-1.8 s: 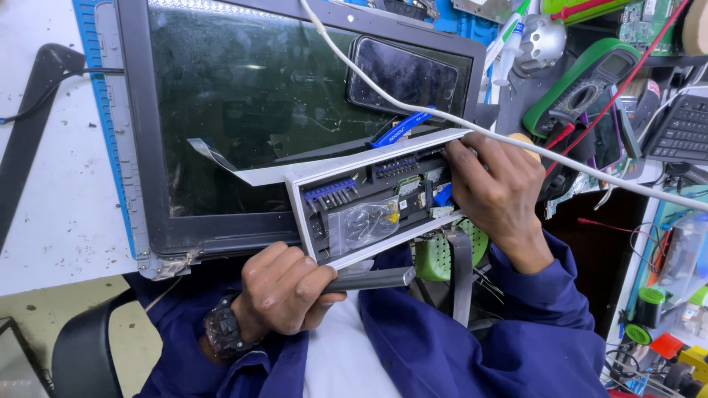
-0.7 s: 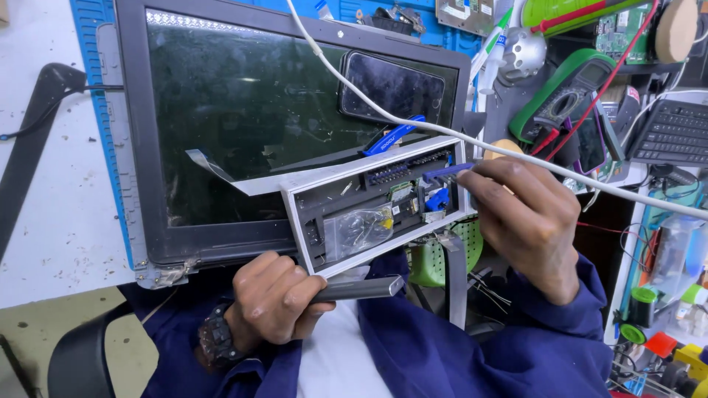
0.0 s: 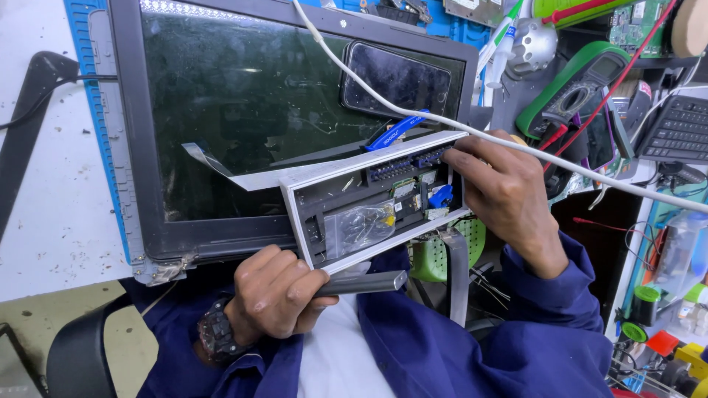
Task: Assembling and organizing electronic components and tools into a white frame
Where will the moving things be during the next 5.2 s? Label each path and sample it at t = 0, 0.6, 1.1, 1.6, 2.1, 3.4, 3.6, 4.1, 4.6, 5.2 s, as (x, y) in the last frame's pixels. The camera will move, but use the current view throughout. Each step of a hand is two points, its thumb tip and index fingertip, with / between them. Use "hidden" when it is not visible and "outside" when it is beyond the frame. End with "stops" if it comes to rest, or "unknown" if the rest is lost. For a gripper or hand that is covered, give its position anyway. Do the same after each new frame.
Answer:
dark gray flat metal case: (360, 284) (366, 292) (460, 294) (462, 281) (460, 280) (457, 264) stops
blue screwdriver bit holder: (430, 158) (439, 166) (428, 157) (426, 160) (424, 160) (453, 164) (481, 179) (430, 189) (423, 195) (416, 184)
left hand: (334, 304)/(324, 275) (341, 311)/(329, 282) (442, 311)/(414, 291) (448, 299)/(423, 279) (445, 301)/(421, 276) (443, 288)/(419, 267) (444, 285)/(421, 267) (445, 284)/(421, 268) (447, 287)/(422, 267) (446, 280)/(421, 265)
right hand: (468, 153)/(447, 155) (480, 155)/(457, 157) (476, 159)/(445, 150) (464, 155)/(442, 153) (466, 153)/(439, 154) (490, 151)/(467, 157) (496, 176)/(493, 173) (446, 189)/(448, 190) (440, 193)/(431, 178) (432, 183)/(434, 184)

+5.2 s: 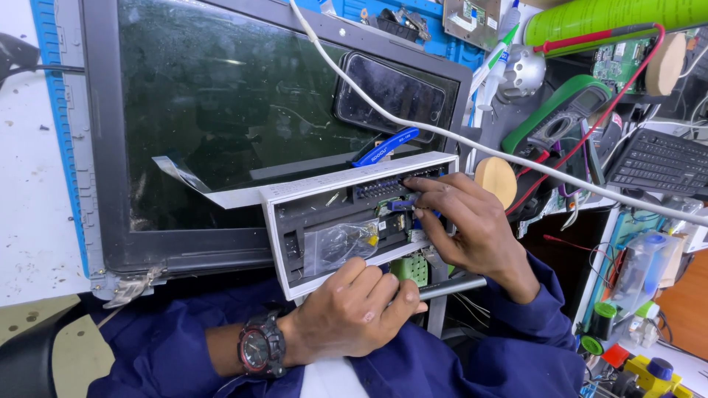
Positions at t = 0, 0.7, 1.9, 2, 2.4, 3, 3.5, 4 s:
blue screwdriver bit holder: (403, 205) (429, 180) (421, 178) (422, 177) (425, 186) stops
right hand: (420, 207)/(421, 207) (472, 188)/(446, 182) (467, 176)/(451, 182) (471, 177)/(450, 182) (477, 188)/(465, 192) (446, 208)/(432, 195) (447, 213)/(433, 201) (443, 217)/(430, 208)

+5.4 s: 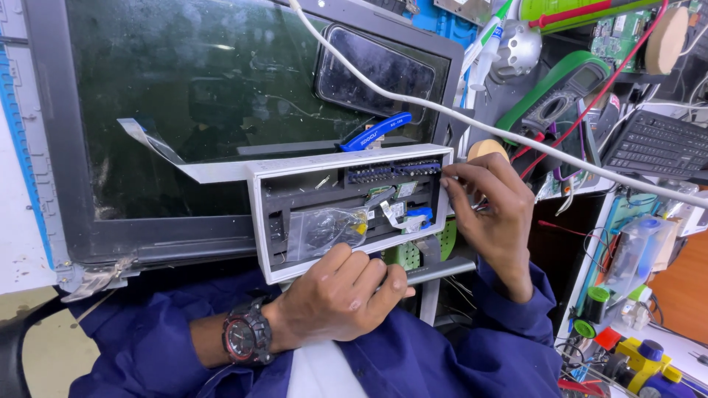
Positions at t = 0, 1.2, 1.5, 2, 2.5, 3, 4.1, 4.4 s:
white-framed tool tray: (350, 212) (350, 214) (349, 214) (354, 211) (355, 214) (363, 213) (334, 229) (339, 219)
dark gray flat metal case: (431, 273) (430, 277) (431, 278) (433, 299) (433, 297) (442, 295) (307, 243) (299, 219)
left hand: (417, 292)/(391, 273) (416, 296)/(390, 275) (418, 300)/(391, 278) (411, 322)/(387, 286) (413, 319)/(390, 291) (419, 311)/(395, 289) (292, 241)/(251, 190) (289, 232)/(240, 171)
right hand: (447, 175)/(446, 170) (435, 169)/(415, 168) (416, 177)/(417, 168) (376, 249)/(358, 189) (428, 240)/(433, 180) (434, 286)/(431, 241) (296, 241)/(308, 202) (300, 233)/(304, 179)

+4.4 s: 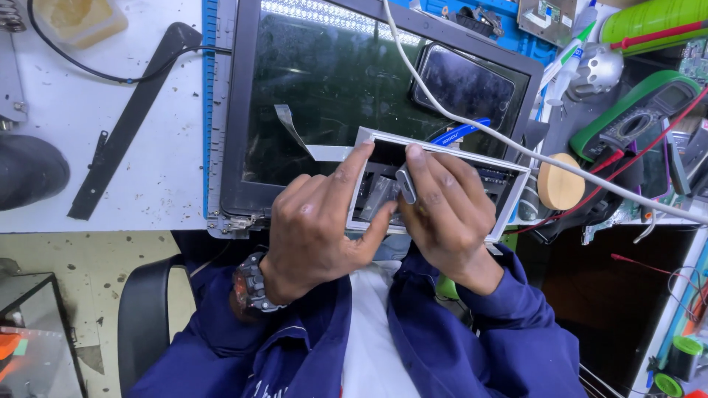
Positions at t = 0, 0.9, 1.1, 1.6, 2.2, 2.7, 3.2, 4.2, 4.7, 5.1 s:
dark gray flat metal case: (406, 186) (389, 211) (386, 189) (393, 172) (408, 179) (389, 172) (452, 175) (466, 170) (457, 172) (413, 177)
left hand: (391, 200)/(366, 144) (377, 204)/(372, 140) (366, 204)/(367, 139) (367, 198)/(364, 138) (372, 197)/(362, 139) stops
right hand: (404, 198)/(415, 153) (409, 185)/(395, 173) (413, 189)/(401, 173) (426, 186)/(401, 154) (434, 182)/(423, 169) (414, 175)/(404, 155) (481, 169)/(471, 168) (495, 172)/(495, 162) (485, 169)/(481, 163) (454, 182)/(426, 166)

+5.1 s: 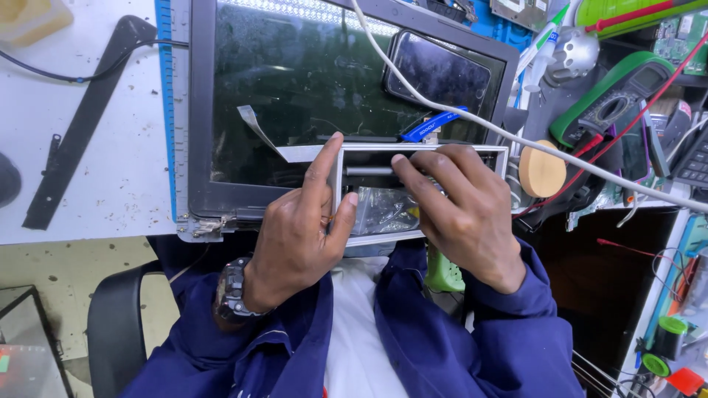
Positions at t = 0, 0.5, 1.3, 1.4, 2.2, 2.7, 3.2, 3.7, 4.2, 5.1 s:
dark gray flat metal case: (387, 171) (389, 165) (391, 165) (389, 165) (386, 158) (397, 157) stops
clear plastic bag of parts: (386, 211) (386, 211) (386, 211) (386, 211) (386, 211) (386, 211) (386, 211) (386, 211) (386, 211) (476, 202)
small green circuit board: hidden hidden hidden hidden hidden hidden (396, 255) (447, 239) (419, 213) (374, 172)
small orange component: hidden hidden hidden hidden hidden (328, 223) (414, 207) (379, 194) hidden hidden
left hand: (352, 197)/(337, 136) (352, 195)/(334, 136) (353, 196)/(337, 138) (352, 194)/(337, 137) (357, 198)/(336, 139) (346, 239)/(354, 223) (400, 219)/(436, 198) (382, 229)/(392, 184) (390, 192)/(427, 174) (336, 192)/(345, 202)
right hand: (428, 175)/(399, 160) (406, 267)/(416, 259) (421, 189)/(434, 160) (416, 173)/(429, 152) (439, 152)/(426, 150) (431, 223)/(430, 222) (388, 281)/(398, 241) (450, 244)/(443, 227) (421, 188)/(425, 176) (486, 209)/(500, 215)

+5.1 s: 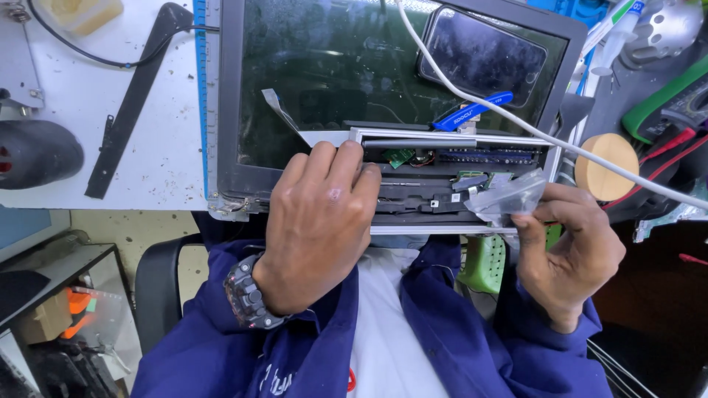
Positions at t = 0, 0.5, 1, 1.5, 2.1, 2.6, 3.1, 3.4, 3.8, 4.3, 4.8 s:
clear plastic bag of parts: (509, 198) (522, 211) (523, 210) (536, 195) (553, 211) (593, 204) (597, 200) (595, 200) (586, 204) (450, 197) (421, 164)
left hand: (351, 177)/(360, 188) (354, 181)/(365, 191) (364, 177)/(370, 176) (397, 200)/(365, 187) (365, 179)/(383, 159) (361, 174)/(377, 162) (392, 202)/(371, 176) (383, 193)/(369, 191) (379, 197)/(359, 204) (386, 180)/(383, 178) (460, 199)/(464, 186)
right hand: (522, 206)/(539, 215) (529, 219)/(546, 226) (530, 216)/(541, 226) (545, 202)/(562, 209) (550, 213)/(570, 224) (587, 207)/(609, 220) (591, 203)/(610, 218) (588, 204)/(608, 219) (584, 204)/(602, 221) (459, 210)/(466, 201) (476, 207)/(482, 180)

